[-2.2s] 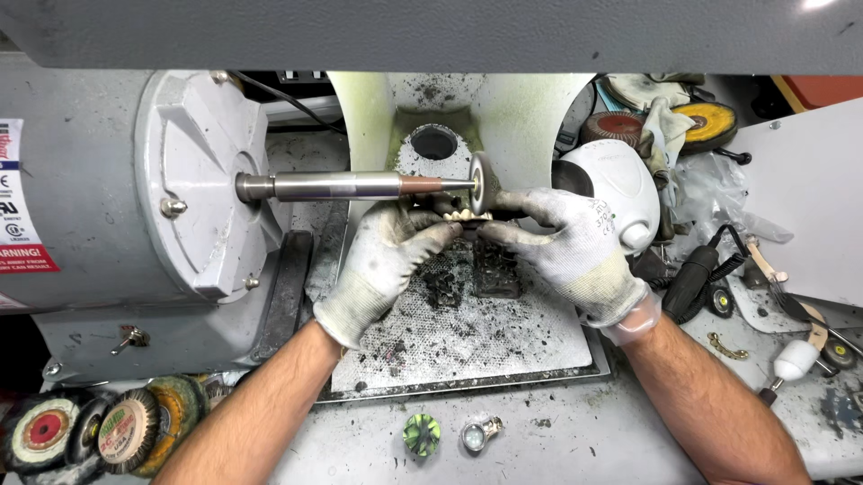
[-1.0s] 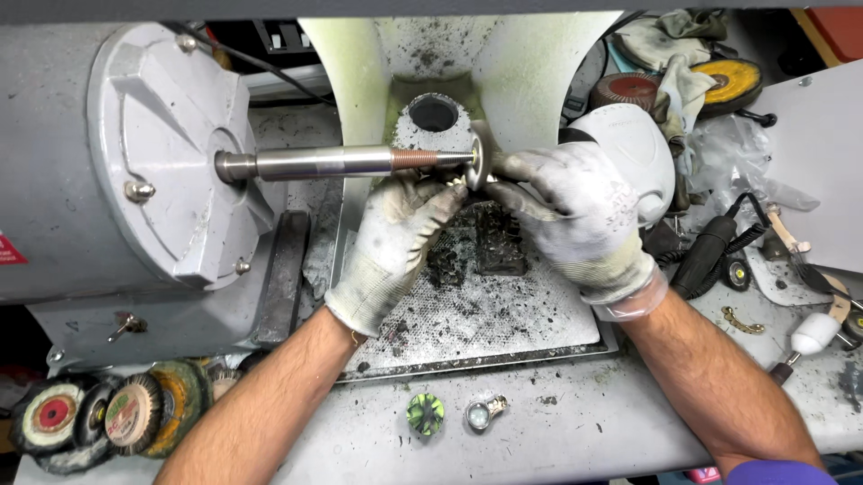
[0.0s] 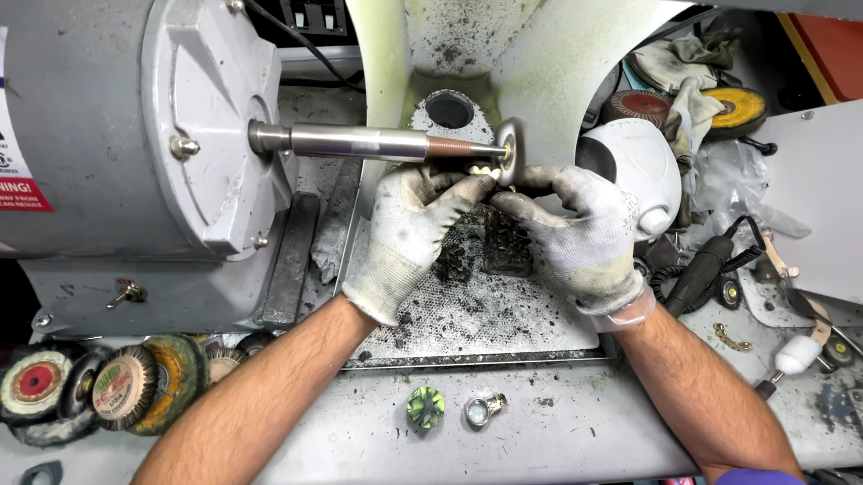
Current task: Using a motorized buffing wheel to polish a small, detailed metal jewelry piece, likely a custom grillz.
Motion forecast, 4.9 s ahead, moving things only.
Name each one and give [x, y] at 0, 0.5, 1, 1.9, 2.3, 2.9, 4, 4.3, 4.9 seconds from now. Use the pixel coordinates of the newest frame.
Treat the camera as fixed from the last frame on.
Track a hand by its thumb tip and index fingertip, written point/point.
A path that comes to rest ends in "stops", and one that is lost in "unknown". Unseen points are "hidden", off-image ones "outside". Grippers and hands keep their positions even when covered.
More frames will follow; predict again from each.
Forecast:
gold teeth grillz: [485, 171] [488, 170] [486, 168] [488, 180] [490, 177] [494, 177] [520, 206] [524, 208] [513, 199]
left hand: [485, 173]/[474, 142] [481, 178]/[470, 150] [488, 182]/[477, 154] [489, 191]/[479, 167] [479, 191]/[479, 156] [476, 187]/[474, 159] [507, 213]/[500, 194] [508, 219]/[501, 201] [492, 209]/[485, 195]
right hand: [495, 194]/[512, 176] [504, 191]/[516, 173] [499, 184]/[507, 169] [501, 192]/[519, 186] [512, 178]/[527, 179] [513, 176]/[547, 190] [525, 214]/[538, 188] [537, 209]/[542, 176] [527, 213]/[534, 175]

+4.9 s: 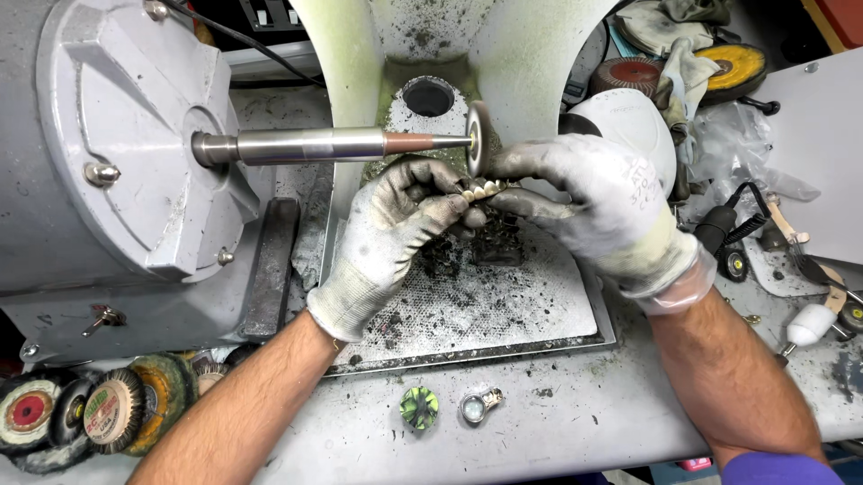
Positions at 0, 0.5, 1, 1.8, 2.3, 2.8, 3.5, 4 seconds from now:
gold teeth grillz: [483, 189] [478, 183] [480, 163] [483, 165] [500, 195] [464, 174] [463, 165] [464, 164]
left hand: [463, 201]/[454, 187] [452, 196]/[445, 179] [455, 169]/[458, 144] [464, 171]/[461, 151] [475, 204]/[466, 187] [461, 177]/[452, 169] [455, 163]/[468, 157] [458, 164]/[451, 144]
right hand: [499, 202]/[503, 161] [491, 188]/[494, 163] [491, 162]/[495, 141] [496, 169]/[501, 147] [511, 191]/[518, 164] [481, 200]/[486, 178] [482, 187]/[481, 167] [485, 192]/[489, 167]

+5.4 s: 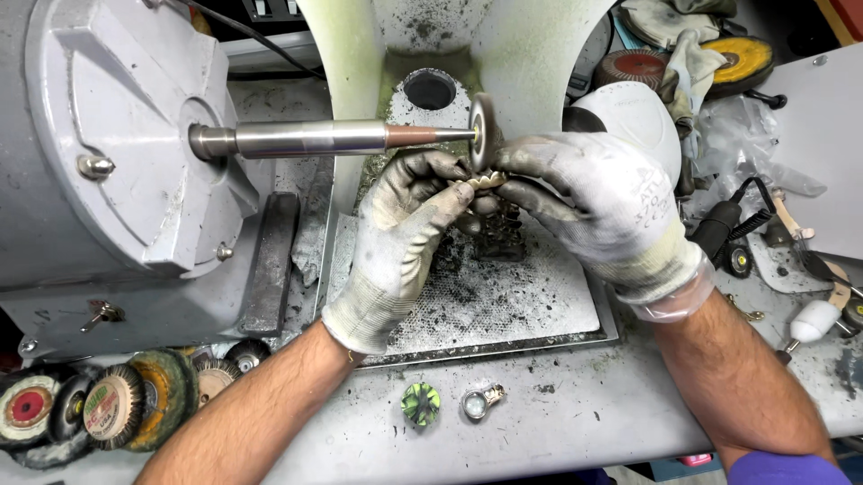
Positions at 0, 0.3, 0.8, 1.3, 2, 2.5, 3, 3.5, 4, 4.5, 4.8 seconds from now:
gold teeth grillz: [485, 181] [482, 166] [481, 162] [486, 165] [486, 169] [487, 190] [475, 175] [478, 158] [478, 154] [480, 158] [487, 158]
left hand: [466, 189]/[454, 170] [457, 178]/[454, 164] [458, 171]/[469, 151] [462, 176]/[470, 154] [456, 180]/[459, 164] [459, 199]/[450, 182] [456, 185]/[448, 167] [457, 164]/[460, 146] [458, 162]/[469, 148] stops
right hand: [501, 188]/[503, 159] [498, 165]/[503, 143] [491, 158]/[500, 143] [500, 171]/[498, 150] [493, 173]/[497, 149] [511, 198]/[508, 166] [488, 176]/[497, 166] [489, 153]/[504, 160] [489, 154]/[496, 148] [492, 156]/[493, 145] [493, 159]/[501, 147]

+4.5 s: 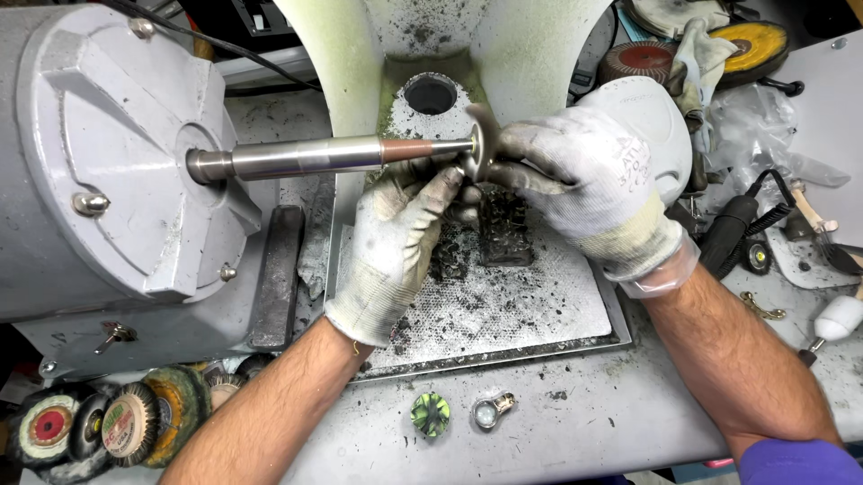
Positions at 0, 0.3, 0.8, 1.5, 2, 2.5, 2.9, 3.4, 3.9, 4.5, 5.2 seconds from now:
gold teeth grillz: [476, 167] [483, 167] [483, 165] [483, 172] [483, 219] [474, 189] [468, 181] [462, 171] [464, 170] [460, 167] [458, 165]
left hand: [456, 172]/[466, 153] [459, 176]/[466, 160] [455, 175]/[465, 159] [454, 184]/[462, 172] [482, 224]/[477, 208] [457, 197]/[441, 182] [458, 189]/[448, 177] [449, 182]/[444, 168] [451, 181]/[447, 175] [449, 178]/[441, 173] [446, 175]/[443, 166]
right hand: [488, 166]/[489, 153] [490, 168]/[498, 155] [498, 168]/[506, 144] [489, 181]/[490, 162] [500, 231]/[492, 197] [494, 203]/[501, 169] [480, 191]/[480, 166] [474, 191]/[479, 168] [478, 188]/[491, 177] stops

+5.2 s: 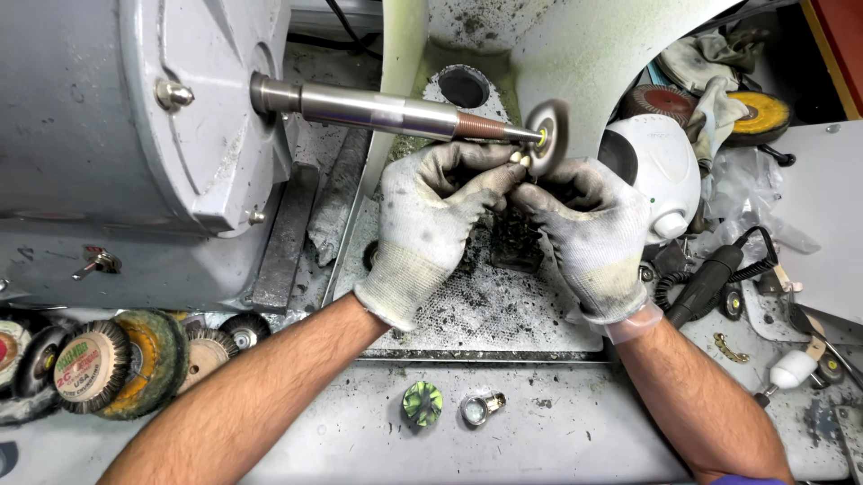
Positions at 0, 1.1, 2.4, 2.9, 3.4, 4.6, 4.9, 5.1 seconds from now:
gold teeth grillz: [520, 160] [520, 159] [533, 160] [530, 166] [533, 165] stops
left hand: [515, 167]/[514, 157] [516, 167]/[513, 154] [535, 165]/[518, 151] [527, 170]/[512, 160] [509, 177]/[512, 154] stops
right hand: [521, 186]/[538, 184] [527, 186]/[540, 171] [542, 180]/[551, 159] [543, 187]/[549, 167] [555, 181]/[551, 154] [567, 175]/[556, 154] [559, 179]/[549, 153] [561, 180]/[551, 155]

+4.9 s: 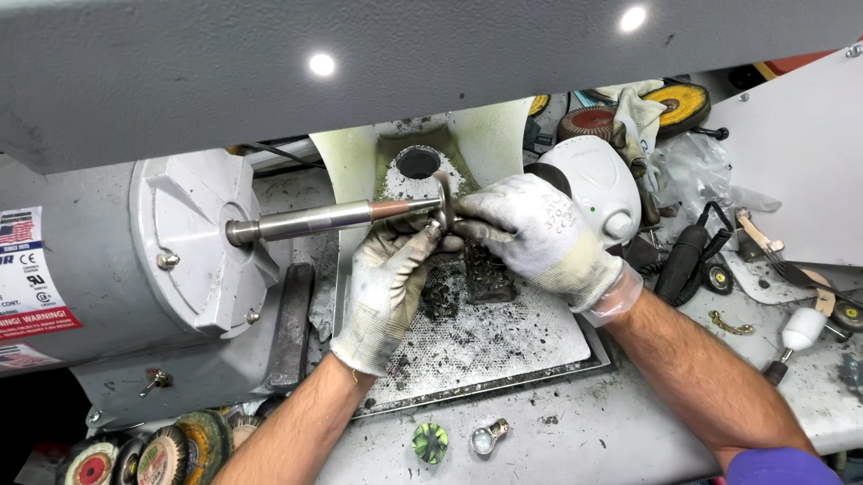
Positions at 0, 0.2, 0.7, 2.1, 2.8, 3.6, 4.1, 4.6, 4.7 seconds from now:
gold teeth grillz: [448, 222] [448, 223] [451, 219] [457, 336] [445, 329] [451, 362] [432, 276] [442, 239] [442, 237]
dark polishing compound block: [489, 273] [489, 273] [489, 273] [486, 269] [454, 244] [450, 251] [474, 278] [470, 283] [470, 283]
left hand: [434, 231]/[431, 217] [432, 233]/[431, 216] [426, 230]/[434, 219] [452, 335]/[451, 322] [459, 333]/[460, 319] [466, 362]/[458, 351] [433, 275]/[432, 264] [438, 247]/[430, 227] [432, 243]/[423, 225]
right hand: [462, 226]/[451, 209] [465, 226]/[454, 209] [477, 223]/[466, 207] [486, 317]/[483, 224] [453, 288]/[459, 196] [446, 299]/[449, 195] [464, 318]/[451, 230] [448, 246]/[451, 223] [454, 244]/[454, 222]

